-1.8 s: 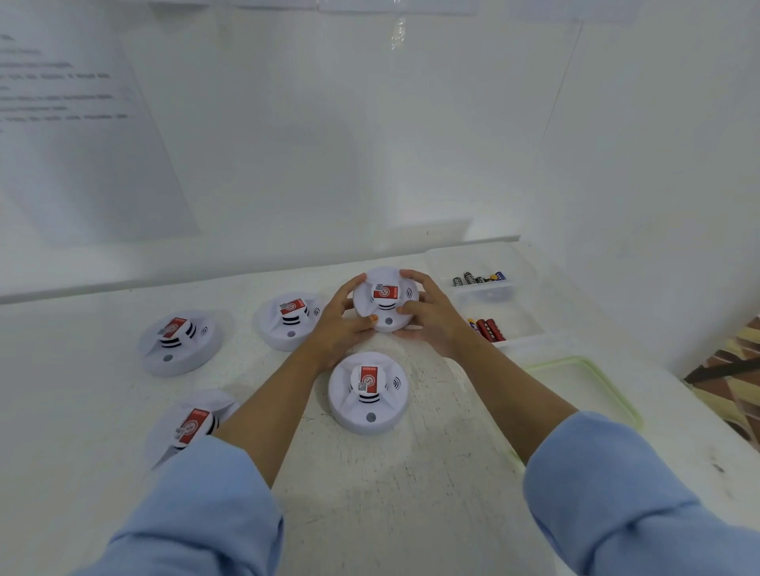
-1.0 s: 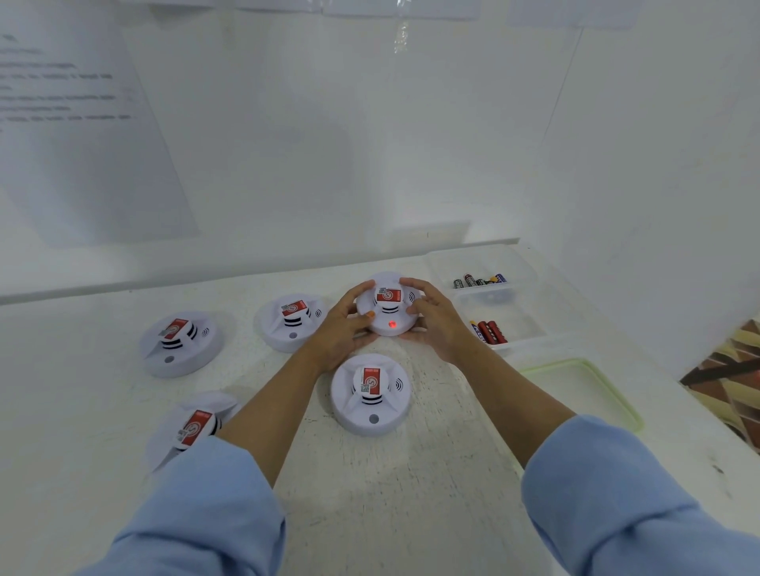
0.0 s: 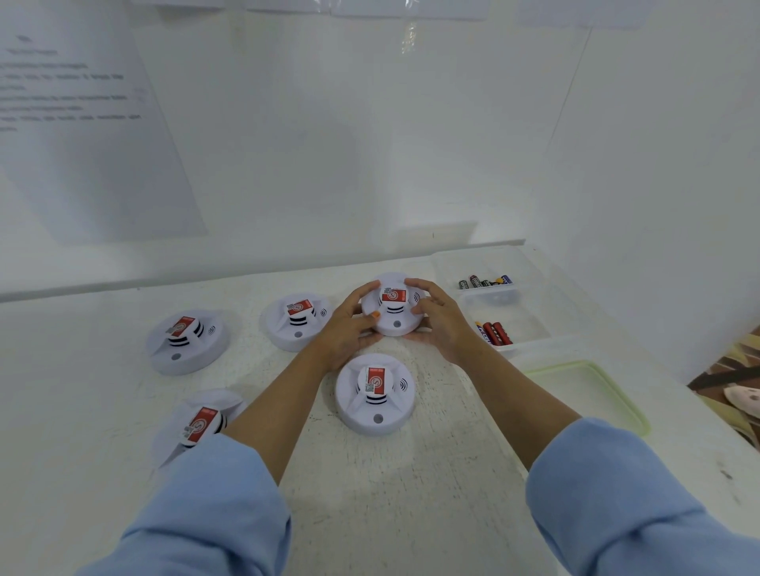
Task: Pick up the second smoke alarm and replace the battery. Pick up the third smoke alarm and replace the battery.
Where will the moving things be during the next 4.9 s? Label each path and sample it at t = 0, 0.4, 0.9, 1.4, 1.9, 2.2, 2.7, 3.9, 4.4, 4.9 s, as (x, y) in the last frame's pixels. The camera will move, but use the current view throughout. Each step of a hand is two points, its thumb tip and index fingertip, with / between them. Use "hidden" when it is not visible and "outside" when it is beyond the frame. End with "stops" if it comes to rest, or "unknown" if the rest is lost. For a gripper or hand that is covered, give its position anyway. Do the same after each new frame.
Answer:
white round smoke alarm: (298, 321) (298, 321) (298, 321) (298, 321) (298, 321) (298, 321) (298, 321) (306, 288) (450, 251) (529, 269)
left hand: (382, 313)/(383, 285) (382, 312)/(383, 285) (383, 311)/(382, 284) (382, 312)/(383, 285) (383, 315)/(384, 287) (384, 312)/(390, 285) (376, 294)/(369, 269) (298, 319)/(292, 260) (442, 280)/(430, 221) (546, 310)/(511, 238)
right hand: (413, 312)/(402, 284) (413, 312)/(402, 284) (413, 312)/(402, 284) (414, 312)/(402, 284) (419, 311)/(404, 283) (422, 313)/(408, 286) (409, 296)/(404, 277) (318, 317)/(320, 267) (461, 278)/(455, 222) (537, 264)/(530, 213)

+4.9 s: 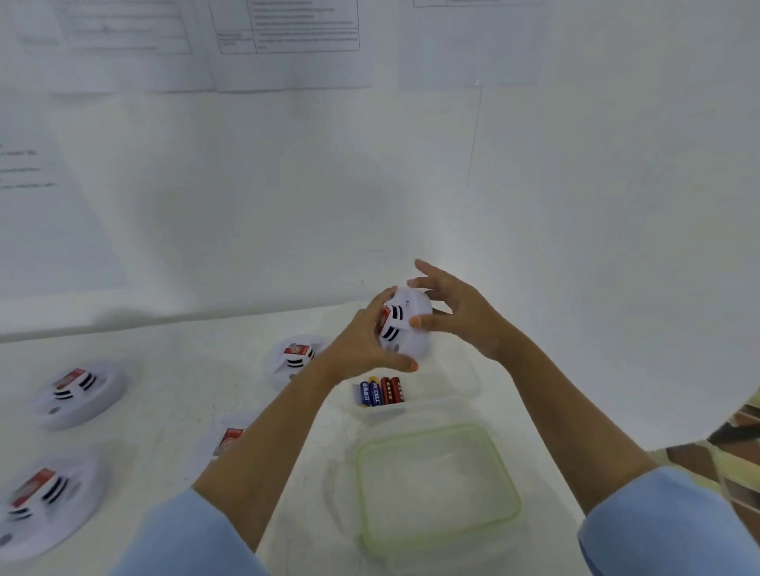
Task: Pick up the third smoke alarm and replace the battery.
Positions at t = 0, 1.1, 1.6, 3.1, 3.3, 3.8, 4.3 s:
left hand: (420, 368)/(400, 290) (411, 377)/(387, 295) (409, 369)/(391, 292) (403, 367)/(388, 292) (404, 369)/(389, 294) (402, 361)/(384, 287) (421, 373)/(399, 294)
right hand: (408, 319)/(410, 266) (406, 329)/(411, 301) (404, 345)/(392, 293) (408, 345)/(389, 303) (408, 347)/(389, 300) (409, 340)/(388, 289) (423, 351)/(393, 298)

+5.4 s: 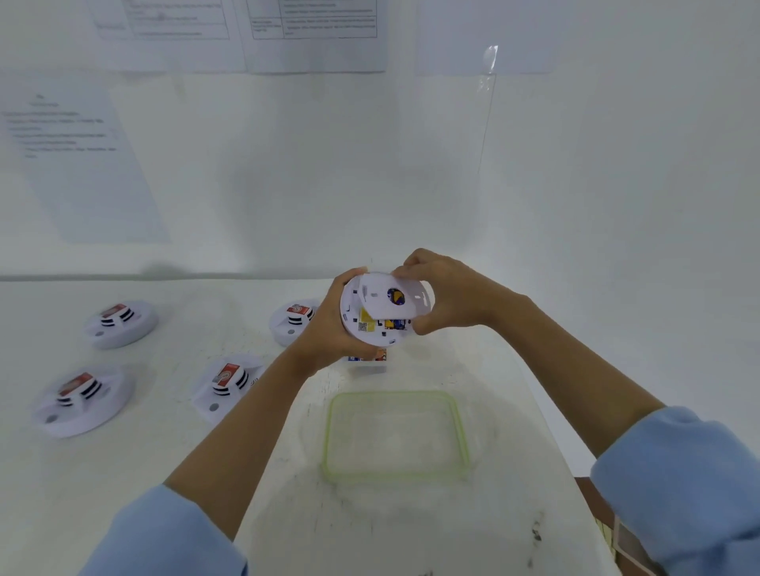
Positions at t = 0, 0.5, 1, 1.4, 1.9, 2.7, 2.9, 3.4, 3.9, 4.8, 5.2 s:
white round smoke alarm: (375, 310) (329, 340) (330, 356) (351, 324) (358, 299) (356, 289) (351, 285) (356, 292) (364, 297) (350, 290) (336, 279)
white plastic mounting plate: (395, 297) (399, 401) (395, 440) stops
blue and yellow AA battery: hidden (352, 340) (357, 357) (375, 326) (382, 298) (388, 287) (398, 339) (388, 353) stops
blue and yellow AA battery: hidden (339, 342) (342, 358) (363, 326) (371, 298) (377, 288) (370, 284) (375, 292) (384, 303) (400, 352) (403, 351)
left hand: (388, 349)/(370, 277) (334, 398)/(321, 306) (335, 418)/(329, 319) (354, 379)/(348, 293) (361, 346)/(356, 275) (365, 334)/(352, 266) (356, 330)/(344, 261) (360, 336)/(350, 267) (377, 340)/(358, 270) (360, 334)/(341, 265) (343, 321)/(330, 254)
right hand: (410, 327)/(393, 284) (419, 439)/(396, 374) (354, 371)/(352, 334) (360, 334)/(355, 302) (385, 318)/(388, 313) (381, 309)/(383, 272) (398, 360)/(395, 329) (389, 274)/(389, 276) (379, 280)/(383, 283) (395, 352)/(404, 341) (397, 299)/(396, 291)

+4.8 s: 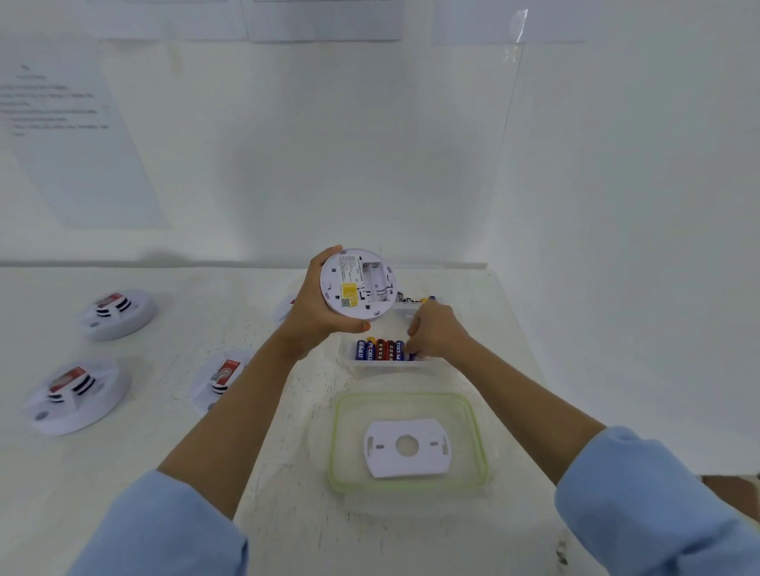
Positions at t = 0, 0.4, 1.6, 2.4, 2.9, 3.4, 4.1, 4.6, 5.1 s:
white round smoke alarm: (359, 284) (344, 272) (362, 281) (364, 277) (353, 268) (355, 270) (360, 276) (355, 272) (352, 311)
black and silver AA battery: hidden hidden (379, 277) (378, 274) (363, 266) (364, 268) (372, 274) (369, 270) (365, 312)
black and silver AA battery: hidden hidden hidden hidden hidden hidden (383, 271) (381, 269) (377, 313)
left hand: (369, 332)/(349, 256) (351, 317)/(337, 244) (364, 328)/(362, 254) (370, 323)/(363, 250) (355, 309)/(348, 242) (357, 311)/(351, 248) (358, 324)/(356, 250) (363, 322)/(352, 248) (351, 365)/(351, 277)
right hand: (406, 350)/(416, 338) (408, 293)/(407, 285) (376, 290)/(378, 268) (373, 288)/(378, 268) (398, 302)/(397, 282) (403, 301)/(402, 296) (380, 277)/(372, 247) (380, 271)/(375, 250) (385, 328)/(383, 288)

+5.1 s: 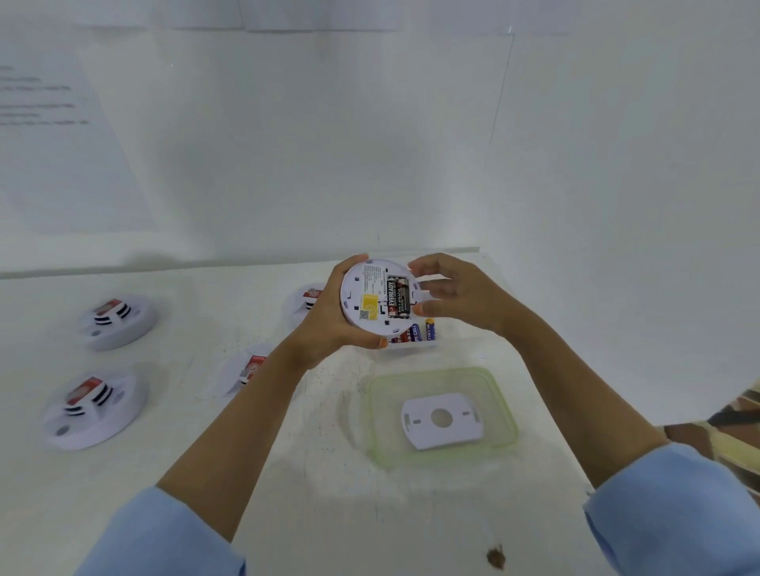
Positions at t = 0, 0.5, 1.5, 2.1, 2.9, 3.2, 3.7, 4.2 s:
white round smoke alarm: (379, 297) (375, 343) (379, 309) (393, 283) (402, 277) (401, 284) (397, 287) (393, 280)
white plastic mounting plate: (442, 419) (440, 419) (402, 304) (398, 279) (406, 273) (403, 280) (400, 283) (397, 277)
black and silver AA battery: (392, 297) (389, 342) hidden hidden hidden hidden hidden hidden
black and silver AA battery: (404, 297) (401, 342) hidden hidden hidden hidden hidden hidden
left hand: (384, 348)/(373, 265) (386, 407)/(365, 310) (396, 369)/(377, 272) (402, 332)/(391, 250) (410, 322)/(396, 247) (407, 329)/(394, 252) (407, 327)/(389, 257) (405, 321)/(385, 251)
right hand: (413, 311)/(406, 273) (450, 439)/(424, 389) (405, 332)/(391, 282) (396, 304)/(382, 261) (407, 295)/(396, 246) (416, 302)/(399, 256) (396, 304)/(387, 259) (391, 294)/(386, 259)

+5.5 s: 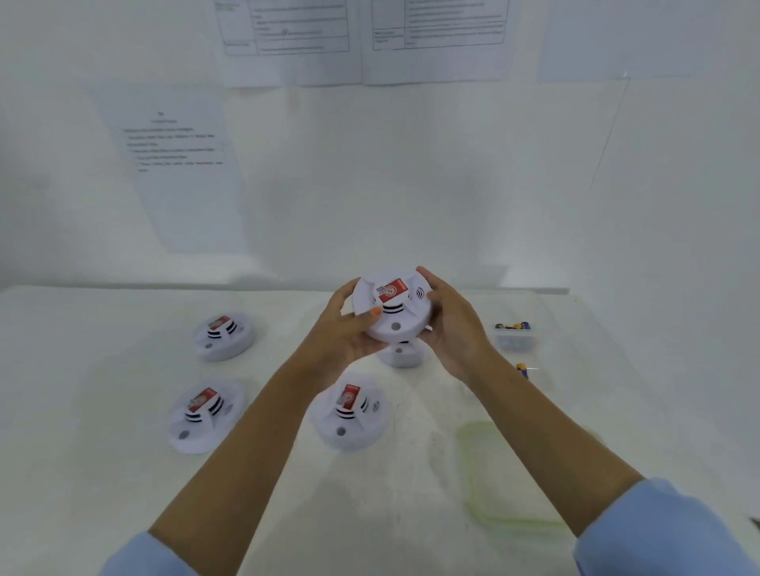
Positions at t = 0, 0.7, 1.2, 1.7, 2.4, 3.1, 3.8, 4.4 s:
white round smoke alarm: (393, 305) (299, 330) (301, 333) stops
left hand: (383, 311)/(375, 283) (289, 340)/(291, 303) (290, 341)/(293, 308) (297, 337)/(301, 303) (296, 333)/(305, 310) stops
right hand: (422, 295)/(411, 271) (291, 353)/(314, 306) (293, 357)/(319, 311) (301, 348)/(322, 305) (313, 338)/(318, 313) stops

